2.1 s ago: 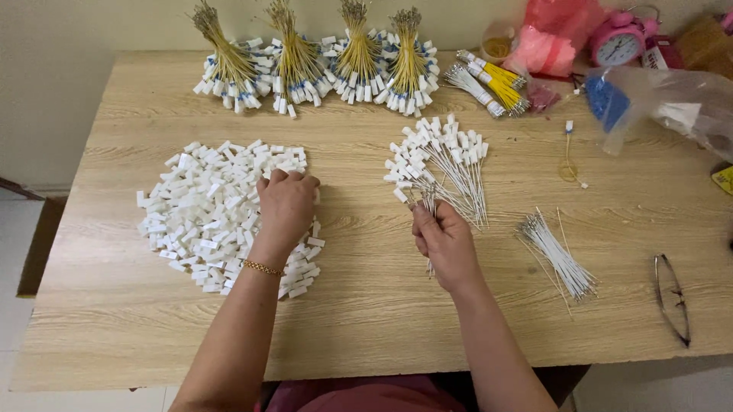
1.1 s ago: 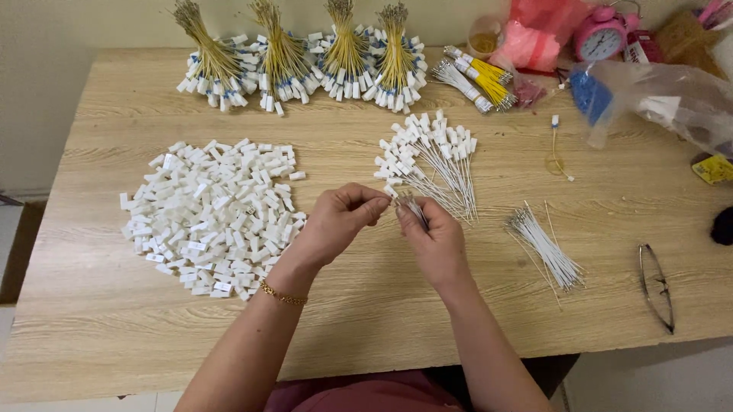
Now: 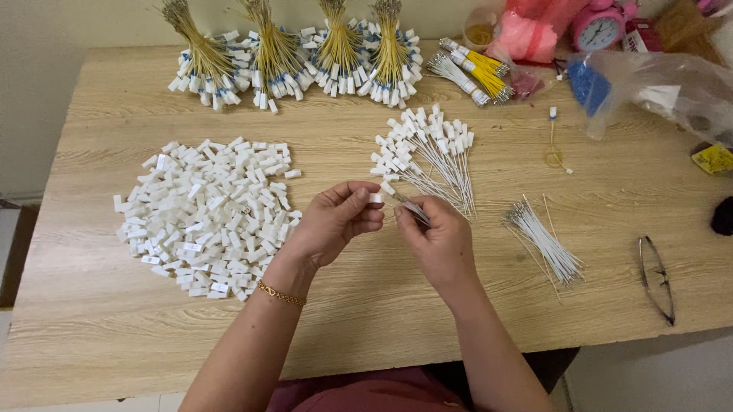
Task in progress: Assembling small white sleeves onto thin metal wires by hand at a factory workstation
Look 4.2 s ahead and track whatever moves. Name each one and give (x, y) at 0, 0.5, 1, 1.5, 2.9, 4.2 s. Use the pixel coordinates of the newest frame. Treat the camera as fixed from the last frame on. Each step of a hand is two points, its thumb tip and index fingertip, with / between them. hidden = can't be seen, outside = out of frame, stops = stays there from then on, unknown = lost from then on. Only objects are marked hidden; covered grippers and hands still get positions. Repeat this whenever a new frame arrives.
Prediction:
small white sleeve: (376, 198) (376, 199) (383, 201) (389, 202) (379, 218) hidden
small white sleeve: (323, 201) (323, 201) (323, 201) (323, 201) (352, 191) (377, 191)
left hand: (365, 192)/(377, 189) (367, 189)/(377, 192) (375, 190)/(380, 195) (384, 191)/(384, 196) (357, 199)/(360, 186) (371, 195)/(378, 183)

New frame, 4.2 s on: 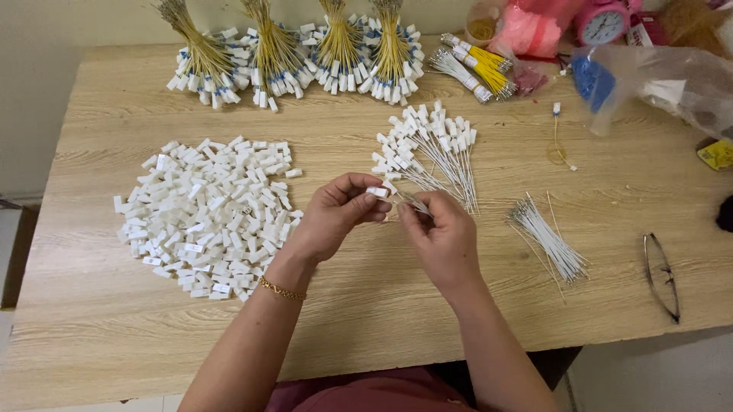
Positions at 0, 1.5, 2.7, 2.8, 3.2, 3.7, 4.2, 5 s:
bunch of thin metal wires: (417, 205) (473, 181) (402, 204) (401, 205) (405, 202) (416, 210) (418, 209) (409, 209)
left hand: (372, 196)/(379, 183) (387, 217)/(386, 207) (386, 195)/(388, 190) (387, 196)/(389, 193) (384, 192)/(389, 198) (372, 189)/(379, 178) (368, 185)/(376, 187) (382, 186)/(384, 187)
right hand: (399, 205)/(406, 206) (463, 183)/(453, 184) (402, 208)/(398, 209) (398, 210)/(396, 212) (399, 209)/(397, 206) (393, 206)/(393, 214) (403, 208)/(408, 205) (399, 207)/(404, 212)

